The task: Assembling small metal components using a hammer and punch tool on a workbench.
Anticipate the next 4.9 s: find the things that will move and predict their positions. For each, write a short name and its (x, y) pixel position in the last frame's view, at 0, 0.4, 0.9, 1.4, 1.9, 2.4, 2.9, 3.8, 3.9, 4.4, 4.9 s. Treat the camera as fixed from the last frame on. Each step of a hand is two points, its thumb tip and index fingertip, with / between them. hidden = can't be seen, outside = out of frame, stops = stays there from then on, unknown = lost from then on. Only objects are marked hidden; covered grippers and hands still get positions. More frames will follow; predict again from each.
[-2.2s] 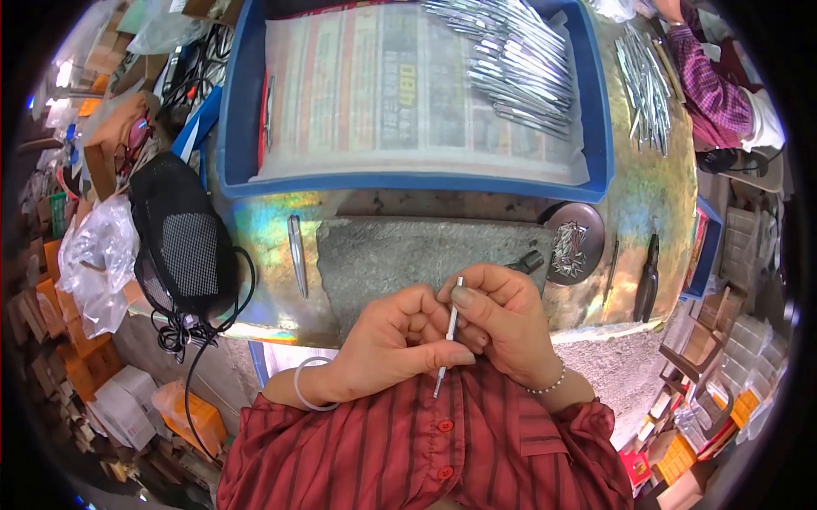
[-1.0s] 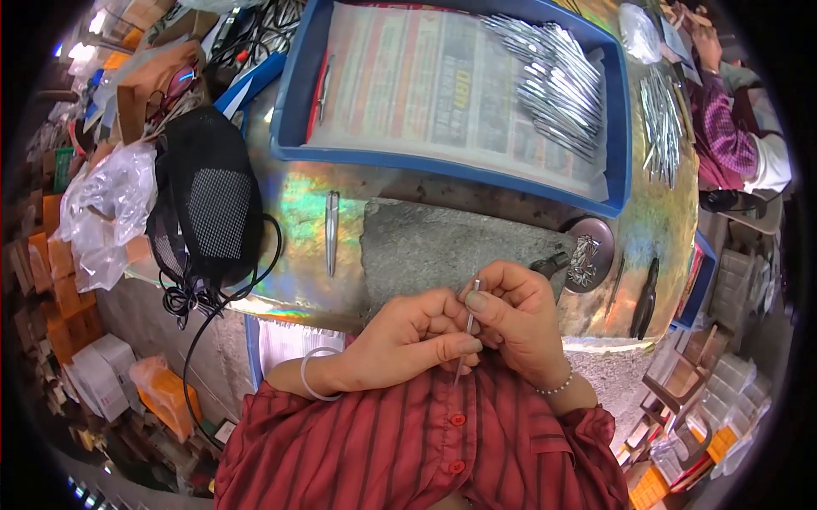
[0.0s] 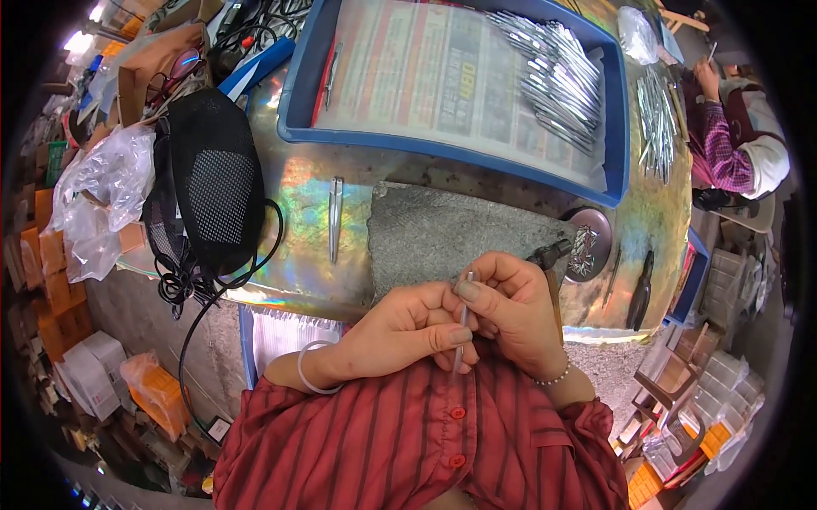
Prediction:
slim silver metal tweezer piece: (462, 324) (465, 317) (464, 318) (460, 327) (445, 340) (433, 352) (431, 351) (422, 292) stops
left hand: (462, 331)/(470, 326) (463, 324)/(473, 314) (470, 332)/(468, 313) (465, 344)/(457, 321) (450, 346)/(451, 339) (438, 356)/(443, 350) (434, 361)/(437, 348) (423, 291)/(436, 240) (424, 291)/(437, 238) (422, 285)/(436, 235) (423, 282)/(436, 235)
right hand: (467, 286)/(465, 286) (468, 275)/(468, 277) (480, 271)/(468, 273) (478, 283)/(462, 283) (450, 299)/(450, 301) (438, 308)/(437, 311) (434, 312)/(429, 314) (439, 261)/(432, 219) (435, 254)/(431, 216) (437, 249)/(429, 215) (437, 247)/(429, 216)

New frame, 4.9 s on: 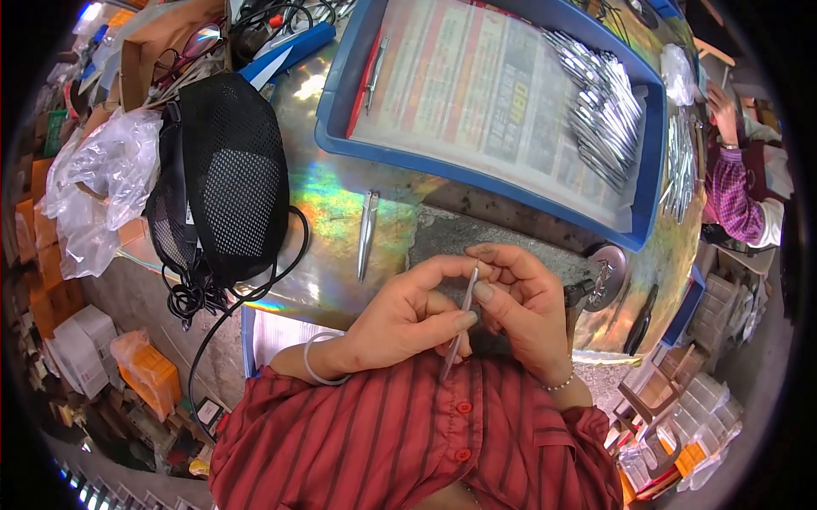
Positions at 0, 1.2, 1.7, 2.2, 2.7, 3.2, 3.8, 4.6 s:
slim silver metal tweezer piece: (461, 323) (458, 327) (457, 329) (454, 330) (451, 331) (449, 332) (414, 306) (366, 227)
left hand: (463, 319)/(478, 269) (464, 336)/(473, 272) (460, 332)/(473, 274) (459, 328)/(479, 276) (455, 327)/(478, 281) unknown
right hand: (483, 288)/(476, 252) (479, 289)/(470, 255) (479, 289)/(469, 256) (479, 289)/(471, 258) (469, 291)/(463, 262) (465, 292)/(460, 264) (477, 317)/(475, 307) (535, 374)/(540, 358)

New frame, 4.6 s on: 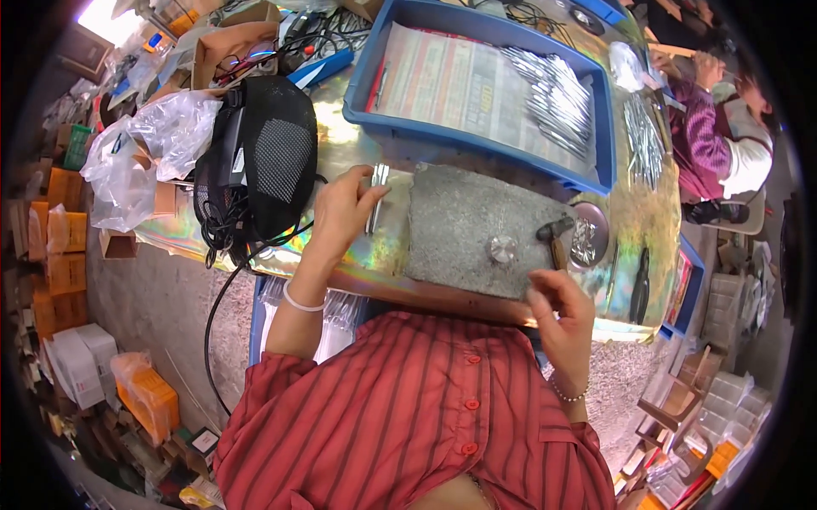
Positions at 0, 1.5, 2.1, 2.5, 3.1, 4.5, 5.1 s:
slim silver metal tweezer piece: hidden hidden (572, 128) (510, 177) (511, 228) (465, 229) (447, 232)
ball-peen hammer with wooden handle: (557, 247) (550, 256) (590, 230) (602, 229) (635, 236) (599, 218) (591, 219)
tiny metal rivet pin: hidden hidden hidden hidden (614, 247) (574, 236) (565, 239)
left hand: (379, 192)/(369, 175) (554, 150)/(554, 144) (556, 129)/(566, 121) (512, 191)/(516, 164) (511, 242)/(516, 217) (465, 254)/(468, 226) (465, 240)/(468, 233)
right hand: (534, 295)/(535, 279) (547, 274)/(541, 265) (586, 249)/(595, 246) (592, 242)/(594, 245) (622, 246)/(617, 248) (585, 230)/(579, 228) (575, 234)/(571, 230)

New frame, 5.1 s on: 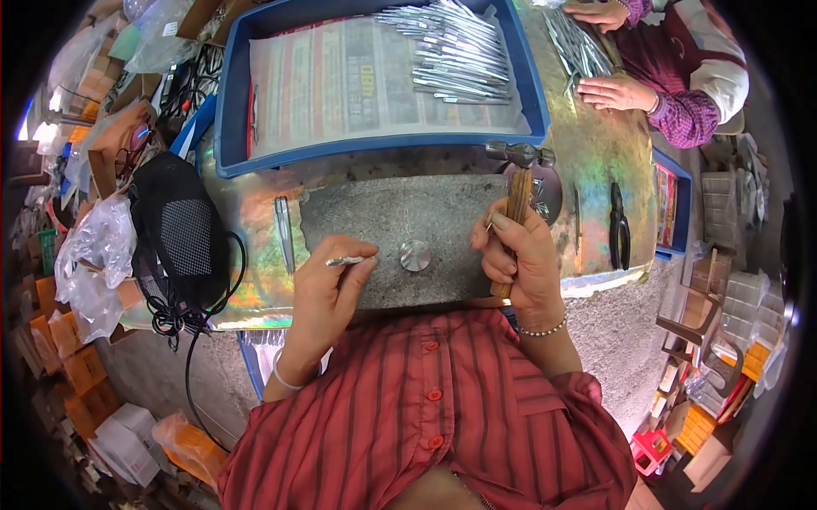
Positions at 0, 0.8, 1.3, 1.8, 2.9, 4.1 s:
slim silver metal tweezer piece: (349, 260) (378, 239) (382, 251) (366, 259) (359, 244) (353, 248)
ball-peen hammer with wooden handle: (518, 191) (479, 223) (477, 227) (469, 233) (493, 228) (474, 230)
tiny metal rivet pin: (489, 226) (432, 269) (425, 283) (422, 281) hidden hidden
left hand: (371, 262)/(372, 252) (389, 251)/(403, 237) (394, 263)/(403, 254) (407, 279)/(406, 272) (397, 259)/(394, 252) (388, 260)/(390, 255)
right hand: (501, 215)/(495, 212) (447, 270)/(444, 257) (434, 283)/(443, 261) (434, 284)/(439, 266) (467, 259)/(463, 251) (452, 266)/(456, 245)

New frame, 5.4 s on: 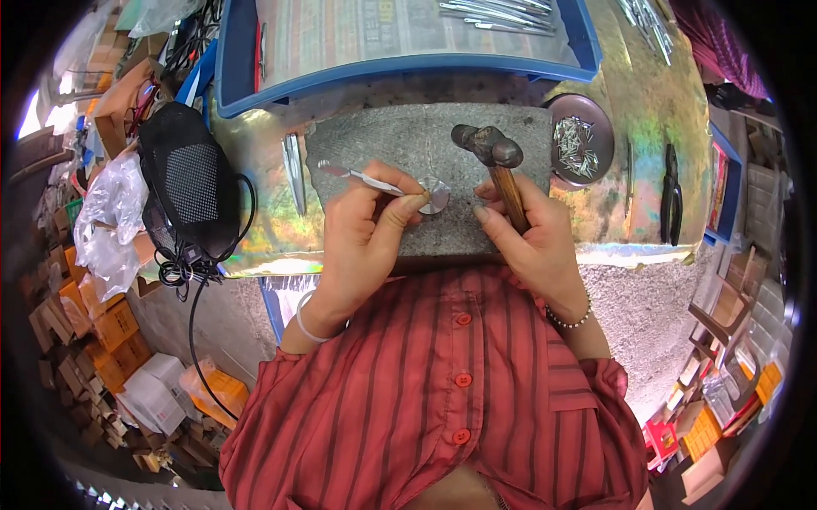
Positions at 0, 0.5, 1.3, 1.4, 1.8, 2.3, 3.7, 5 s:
slim silver metal tweezer piece: (375, 182) (371, 182) (377, 194) (403, 225) hidden hidden hidden hidden
ball-peen hammer with wooden handle: (500, 177) (497, 176) (497, 178) (497, 179) (425, 252) (468, 189) hidden (495, 154)
left hand: (415, 195)/(415, 198) (412, 194)/(414, 194) (415, 201)/(417, 200) (420, 208)/(427, 203) (436, 237)/(435, 226) (453, 233)/(428, 212) (423, 215)/(444, 209) (396, 175)/(404, 160)
right hand: (485, 215)/(487, 191) (486, 215)/(488, 192) (487, 214)/(491, 193) (485, 214)/(488, 192) (434, 270)/(434, 235) (480, 260)/(484, 197) (580, 364)/(577, 322) (632, 157)/(638, 156)

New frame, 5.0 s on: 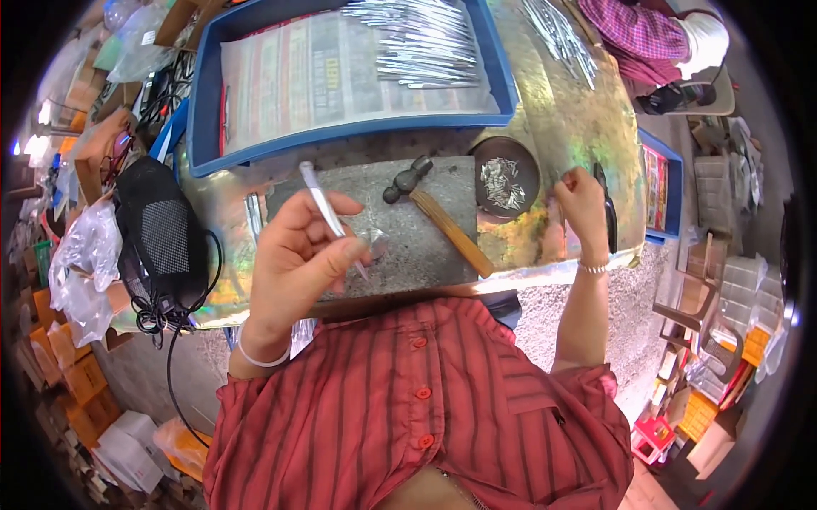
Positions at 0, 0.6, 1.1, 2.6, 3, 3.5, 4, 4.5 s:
slim silver metal tweezer piece: hidden (412, 270) (404, 265) (418, 270) (445, 279) (455, 286) stops
thin metal punch tool: (562, 214) (422, 309) (399, 306) (410, 296) (442, 296) (452, 306) stops
left hand: (342, 228)/(348, 215) (396, 284)/(406, 266) (396, 293)/(392, 276) (435, 243)/(411, 251) (460, 260)/(433, 261) (478, 273)/(452, 268) (478, 279)/(453, 276) (476, 279)/(448, 274)
right hand: (561, 183)/(566, 181) (421, 266)/(421, 251) (403, 273)/(409, 253) (423, 205)/(436, 216) (462, 212)/(468, 223) (480, 223)/(484, 234) (489, 228)/(489, 239) (495, 227)/(487, 231)

